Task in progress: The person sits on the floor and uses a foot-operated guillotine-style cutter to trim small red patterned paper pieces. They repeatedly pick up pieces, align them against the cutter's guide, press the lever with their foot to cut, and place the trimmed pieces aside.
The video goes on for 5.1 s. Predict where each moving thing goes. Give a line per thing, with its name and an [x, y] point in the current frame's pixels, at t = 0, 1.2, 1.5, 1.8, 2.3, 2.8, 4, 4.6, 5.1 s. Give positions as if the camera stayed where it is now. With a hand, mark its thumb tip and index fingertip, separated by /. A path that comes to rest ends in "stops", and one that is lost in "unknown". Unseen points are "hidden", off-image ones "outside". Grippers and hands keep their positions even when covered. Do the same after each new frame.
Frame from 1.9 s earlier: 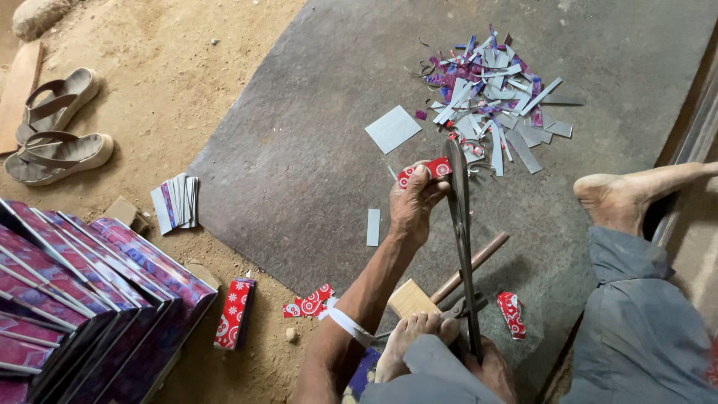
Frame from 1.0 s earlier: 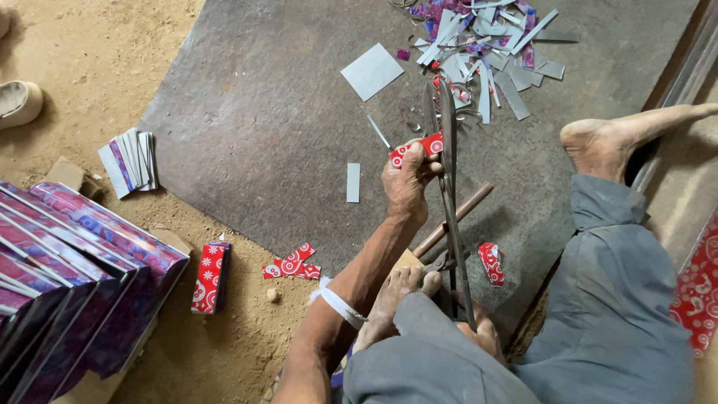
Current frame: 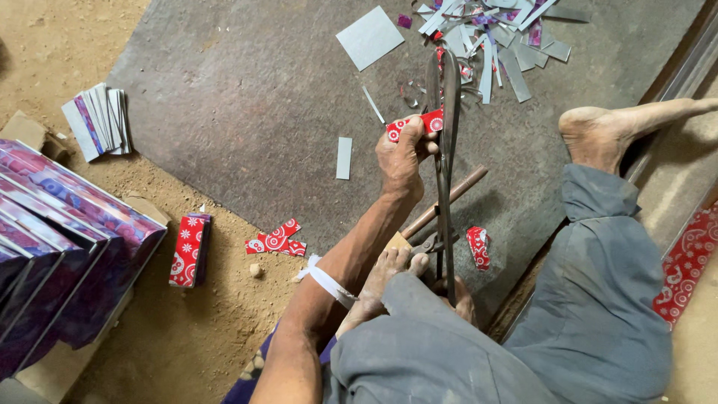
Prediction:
red patterned paper strip: [415, 126] [413, 127] [417, 113] [414, 114] [420, 119] [429, 108] [436, 105] [437, 125] [437, 125]
left hand: [414, 122]/[420, 121] [414, 121]/[422, 131] [421, 103]/[424, 114] [408, 113]/[413, 116] [414, 117]/[417, 125] [424, 112]/[421, 98] [429, 102]/[429, 97] [431, 110]/[433, 121] [429, 113]/[436, 121]
right hand: [435, 296]/[441, 270] [444, 306]/[442, 286] [442, 303]/[441, 282] [443, 300]/[442, 281] [443, 311]/[448, 284] [442, 308]/[443, 280] [437, 289]/[437, 281] [445, 308]/[446, 282] [445, 302]/[440, 286]

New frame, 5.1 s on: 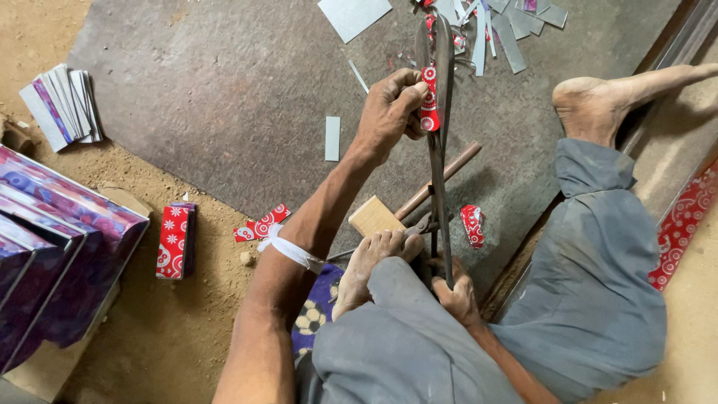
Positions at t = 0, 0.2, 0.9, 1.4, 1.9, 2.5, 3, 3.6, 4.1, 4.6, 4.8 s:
red patterned paper strip: [429, 99] [429, 98] [432, 105] [430, 106] [427, 103] [428, 125] [418, 126] [420, 107] [421, 108] [425, 103] [424, 103]
left hand: [420, 86]/[427, 95] [421, 85]/[428, 92] [422, 101]/[429, 104] [420, 100]/[428, 104] [416, 86]/[421, 104] [416, 109]/[423, 124] [415, 100]/[413, 120] [419, 113]/[428, 115] [416, 112]/[417, 119] [418, 100]/[417, 101] [419, 99]/[419, 99]
right hand: [439, 280]/[434, 265] [440, 277]/[436, 260] [439, 286]/[446, 257] [429, 271]/[432, 259] [424, 277]/[428, 264] [437, 284]/[440, 253] [434, 283]/[439, 251] [433, 285]/[443, 254] [435, 286]/[437, 260] [432, 281]/[432, 255] [430, 278]/[430, 257]

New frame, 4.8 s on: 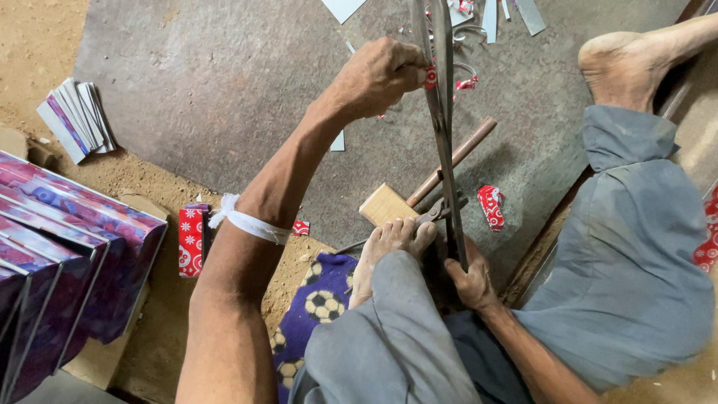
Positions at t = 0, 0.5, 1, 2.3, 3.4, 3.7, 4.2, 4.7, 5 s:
red patterned paper strip: [430, 77] [432, 90] [433, 88] [439, 244] hidden hidden hidden hidden hidden
stack of rounded red patterned pieces: [490, 208] [490, 208] [490, 208] [490, 208] [483, 198] [482, 196] [479, 198] [481, 197] [475, 200]
left hand: [424, 74]/[425, 73] [426, 91]/[421, 91] [429, 82]/[425, 90] [427, 223]/[430, 233] [432, 239]/[433, 229] stops
right hand: [450, 261]/[448, 239] [453, 268]/[455, 232] [434, 241]/[440, 227] [445, 267]/[438, 256] [486, 200]/[497, 193] [477, 206]/[492, 203] [476, 204]/[487, 203] [476, 202]/[488, 190] [477, 208]/[483, 197]

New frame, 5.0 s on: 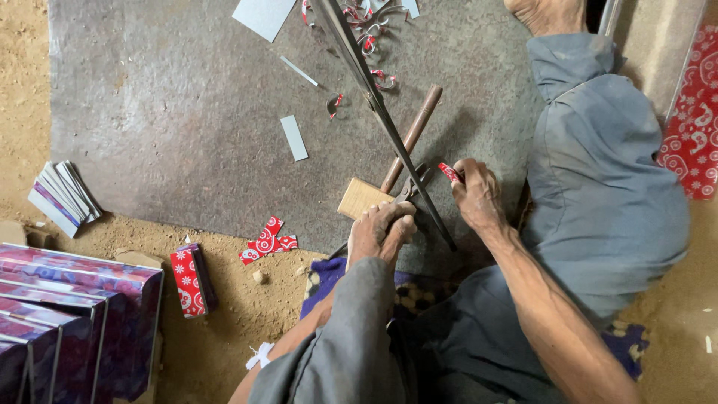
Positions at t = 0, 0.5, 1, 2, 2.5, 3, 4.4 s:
stack of rounded red patterned pieces: [450, 173] [454, 171] [409, 201] [399, 211] [395, 213] [406, 213] [413, 209]
left hand: [409, 222]/[412, 212] [413, 219]/[413, 205] [417, 200]/[401, 166] [401, 211]/[398, 187] [388, 201]/[390, 177] [405, 210]/[409, 181] [404, 204]/[407, 189]
right hand: [457, 181]/[459, 168] [453, 177]/[457, 165] [409, 214]/[426, 172] [413, 240]/[414, 227] [400, 256]/[410, 221] [417, 246]/[421, 223] [417, 230]/[423, 215]

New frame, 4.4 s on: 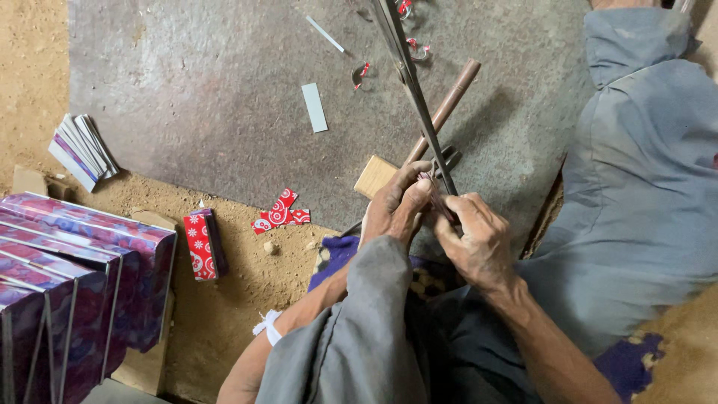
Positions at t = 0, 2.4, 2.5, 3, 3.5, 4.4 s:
stack of rounded red patterned pieces: [438, 193] hidden [505, 109] [505, 108] [503, 107] [501, 102]
bunch of rectangular red patterned strips: [282, 213] [282, 213] [282, 212] [287, 208] [278, 208] [373, 190]
left hand: [428, 186]/[432, 171] [278, 233]/[270, 232] [277, 233]/[272, 233] [281, 224]/[269, 210] [287, 220]/[283, 219] [376, 210]/[378, 202]

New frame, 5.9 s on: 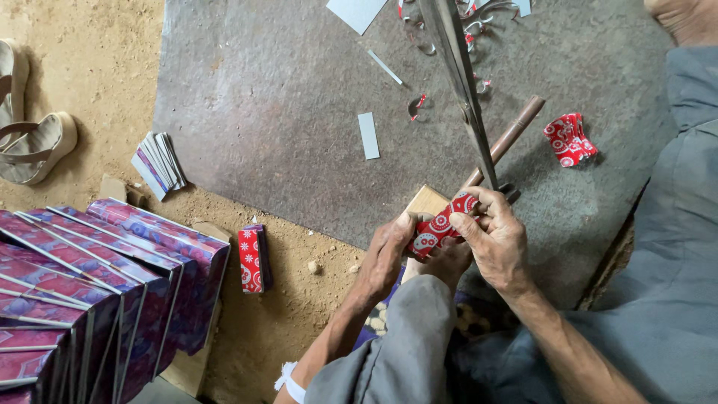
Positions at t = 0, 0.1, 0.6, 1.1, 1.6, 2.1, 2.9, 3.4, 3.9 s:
bunch of rectangular red patterned strips: [442, 226] [447, 219] [453, 225] [446, 231] [456, 227] [458, 231] [461, 227] [462, 232] [466, 235]
left hand: [412, 221]/[437, 227] [428, 229]/[437, 226] [434, 226]/[443, 220] [438, 222]/[433, 185] [455, 226]/[454, 191] [452, 225]/[457, 192] [449, 219]/[454, 217] [450, 222]/[457, 214] [456, 228]/[463, 214]
right hand: [456, 218]/[464, 191] [452, 219]/[463, 190] [462, 250]/[465, 229] [458, 290]/[460, 245] [464, 262]/[463, 238] [464, 277]/[468, 244] [468, 250]/[476, 217] [507, 231]/[504, 216] [479, 247]/[475, 225]

